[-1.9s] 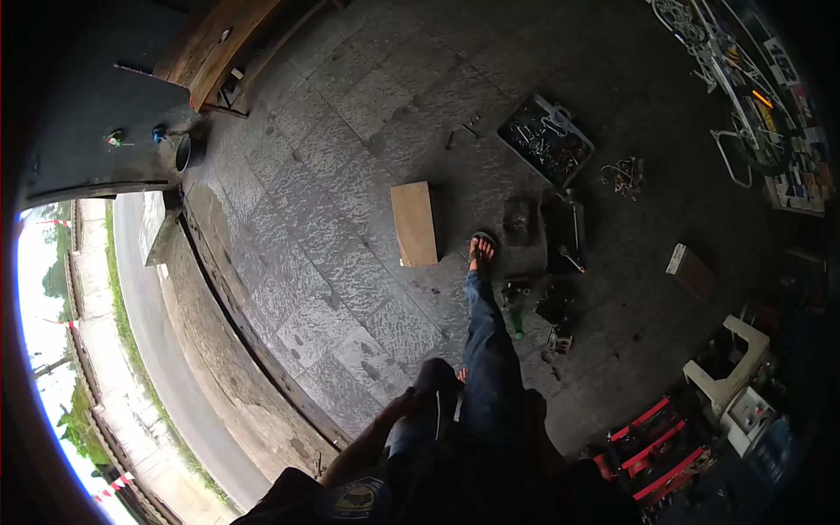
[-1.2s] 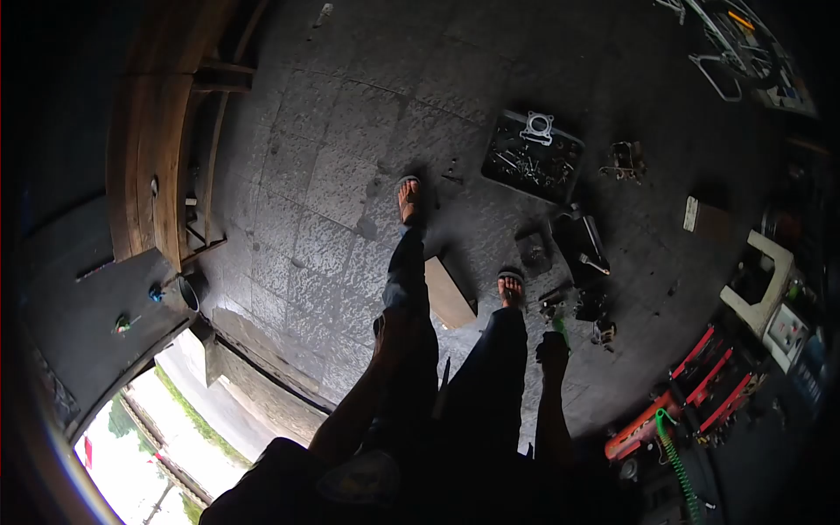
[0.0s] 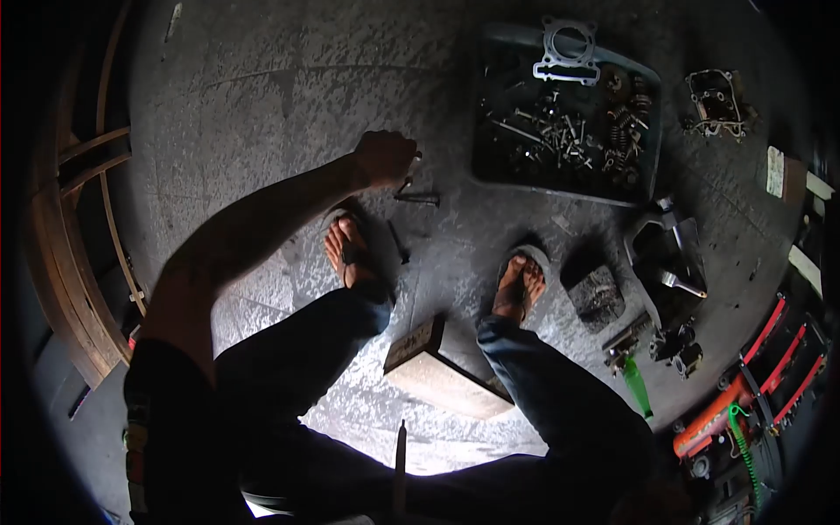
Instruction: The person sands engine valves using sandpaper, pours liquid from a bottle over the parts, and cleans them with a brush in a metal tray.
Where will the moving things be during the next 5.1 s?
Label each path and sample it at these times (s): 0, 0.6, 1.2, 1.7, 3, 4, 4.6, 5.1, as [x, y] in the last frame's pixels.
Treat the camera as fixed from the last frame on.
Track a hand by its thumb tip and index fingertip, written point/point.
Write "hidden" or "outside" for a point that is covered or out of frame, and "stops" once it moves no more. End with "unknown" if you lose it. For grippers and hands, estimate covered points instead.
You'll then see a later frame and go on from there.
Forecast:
metal engine valve: [404, 186] outside hidden hidden hidden [554, 487] [550, 483] [541, 492]
reddish sandpaper piece: hidden outside outside hidden hidden [573, 508] [554, 512] [566, 520]
left hand: [408, 164]/[404, 156] [634, 503]/[554, 474] unknown
right hand: [588, 462]/[590, 458] outside outside unknown

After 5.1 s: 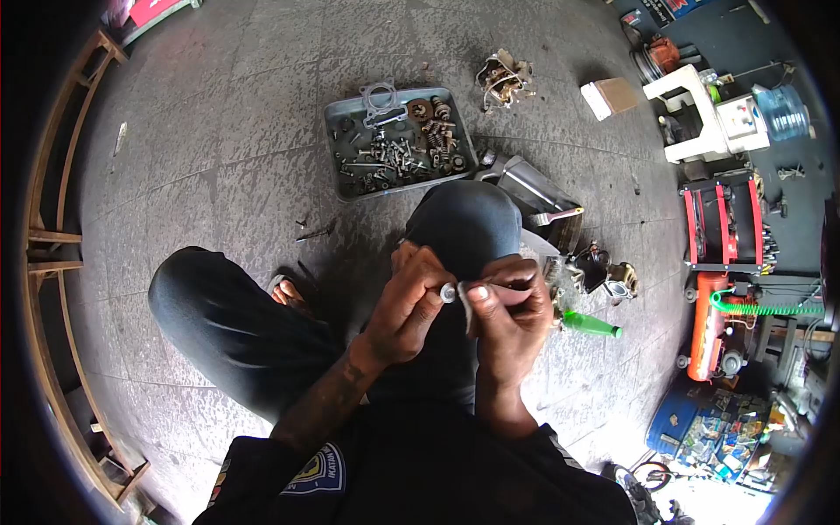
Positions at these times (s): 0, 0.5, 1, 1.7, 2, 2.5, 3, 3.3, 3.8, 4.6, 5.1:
metal engine valve: [446, 293] [453, 300] [457, 300] [462, 300] [464, 300] [467, 302] [467, 303] [467, 303] [451, 285] [447, 290] [417, 261]
reddish sandpaper piece: [493, 298] [493, 288] [491, 297] [492, 297] [499, 287] [502, 290] [502, 292] [503, 302] [518, 321] [555, 266] [526, 273]
left hand: [445, 293]/[454, 291] [456, 301]/[457, 301] [458, 291]/[454, 292] [464, 299]/[463, 298] [463, 300]/[464, 299] [465, 301]/[466, 300] [464, 305]/[465, 300] [468, 301]/[465, 292] [446, 285]/[456, 287] [439, 284]/[449, 286] [410, 269]/[431, 264]
right hand: [471, 284]/[495, 282] [454, 282]/[483, 287] [460, 285]/[487, 291] [466, 286]/[489, 294] [465, 285]/[492, 292] [468, 287]/[492, 293] [471, 287]/[497, 300] [477, 287]/[499, 297] [495, 307]/[517, 314] [528, 248]/[542, 254] [541, 253]/[536, 209]

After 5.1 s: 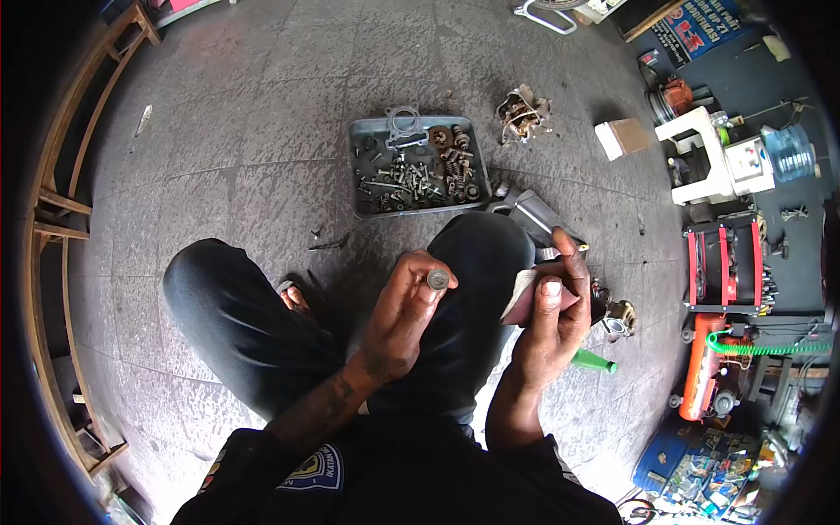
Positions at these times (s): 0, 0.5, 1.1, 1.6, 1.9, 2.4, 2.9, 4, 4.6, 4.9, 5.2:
metal engine valve: [437, 280] [477, 330] [453, 279] [473, 293] [494, 321] [552, 264] [550, 252] [528, 253] [527, 274] [524, 263] [521, 267]
reddish sandpaper piece: [535, 298] [482, 282] [450, 304] [467, 317] [473, 320] [474, 275] [484, 246] [486, 255] [482, 244] stops
left hand: [430, 286]/[448, 284] [475, 343]/[471, 325] [448, 297]/[445, 288] [465, 302]/[468, 293] [474, 305]/[481, 294] [472, 278]/[476, 243] [470, 275]/[477, 235] [490, 274]/[483, 215] [486, 279]/[479, 209] [485, 285]/[481, 215] [482, 286]/[478, 212]
right hand: [551, 280]/[548, 241] [522, 264]/[494, 222] [497, 292]/[494, 281] [485, 303]/[483, 283] [482, 307]/[493, 287] [521, 278]/[529, 266] [516, 262]/[524, 255] [501, 257]/[510, 244] [498, 263]/[509, 258] [499, 258]/[513, 260] [497, 254]/[511, 256]

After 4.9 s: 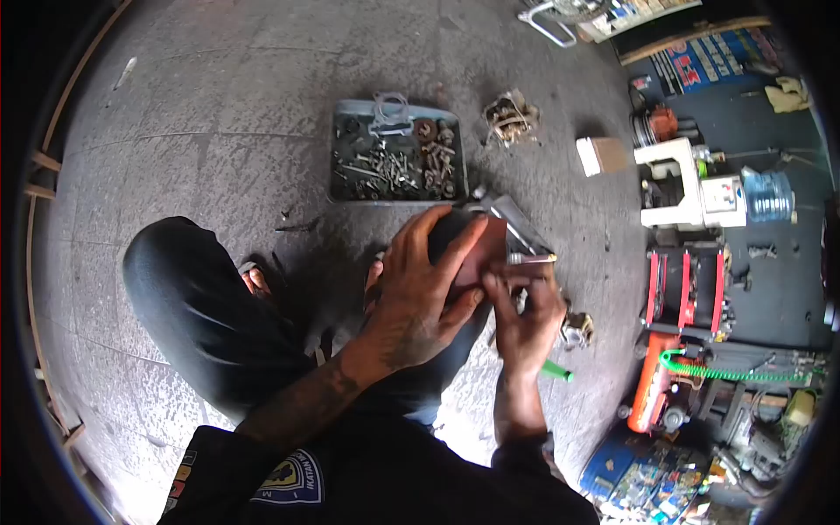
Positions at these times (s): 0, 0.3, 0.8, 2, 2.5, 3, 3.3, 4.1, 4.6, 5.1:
metal engine valve: [516, 277] [512, 281] [507, 292] [511, 278] [505, 289] [508, 286] [507, 287] [514, 275] [525, 248] [663, 290]
right hand: [490, 269]/[505, 273] [489, 265]/[504, 269] [484, 276]/[498, 275] [482, 271]/[497, 269] [478, 280]/[492, 280] [483, 275]/[497, 278] [485, 274]/[498, 275] [485, 269]/[498, 270] [489, 263]/[502, 266] [648, 276]/[647, 269]

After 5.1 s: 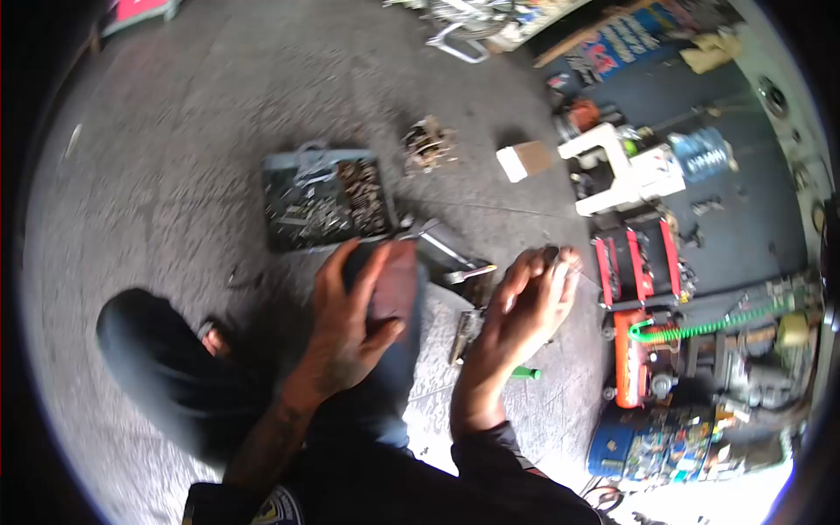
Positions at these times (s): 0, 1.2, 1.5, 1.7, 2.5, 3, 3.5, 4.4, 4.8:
metal engine valve: [572, 268] [567, 336] [496, 298] [450, 286] [439, 299] [437, 298] [446, 287] [438, 304] [440, 293]
right hand: [552, 259]/[553, 253] [581, 340]/[570, 324] [461, 296]/[472, 288] [422, 293]/[429, 281] [417, 296]/[412, 284] [424, 288]/[418, 283] [420, 297]/[412, 292] [420, 296]/[419, 293] [417, 304]/[409, 299]

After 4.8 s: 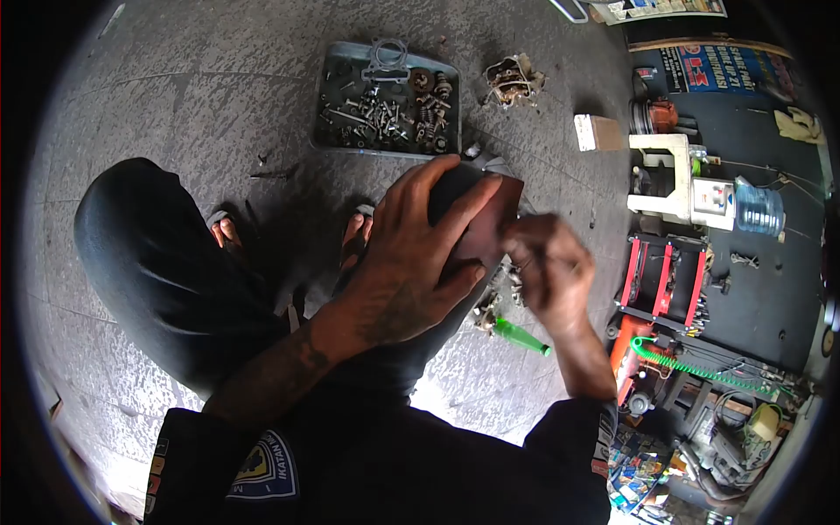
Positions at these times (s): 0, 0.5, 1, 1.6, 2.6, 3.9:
metal engine valve: [535, 252] [511, 285] [577, 184] [645, 340] [636, 331] [521, 263]
right hand: [501, 255]/[498, 247] [520, 237]/[518, 228] [564, 216]/[559, 208] [644, 357]/[647, 331] [638, 340]/[631, 317] [491, 247]/[498, 238]

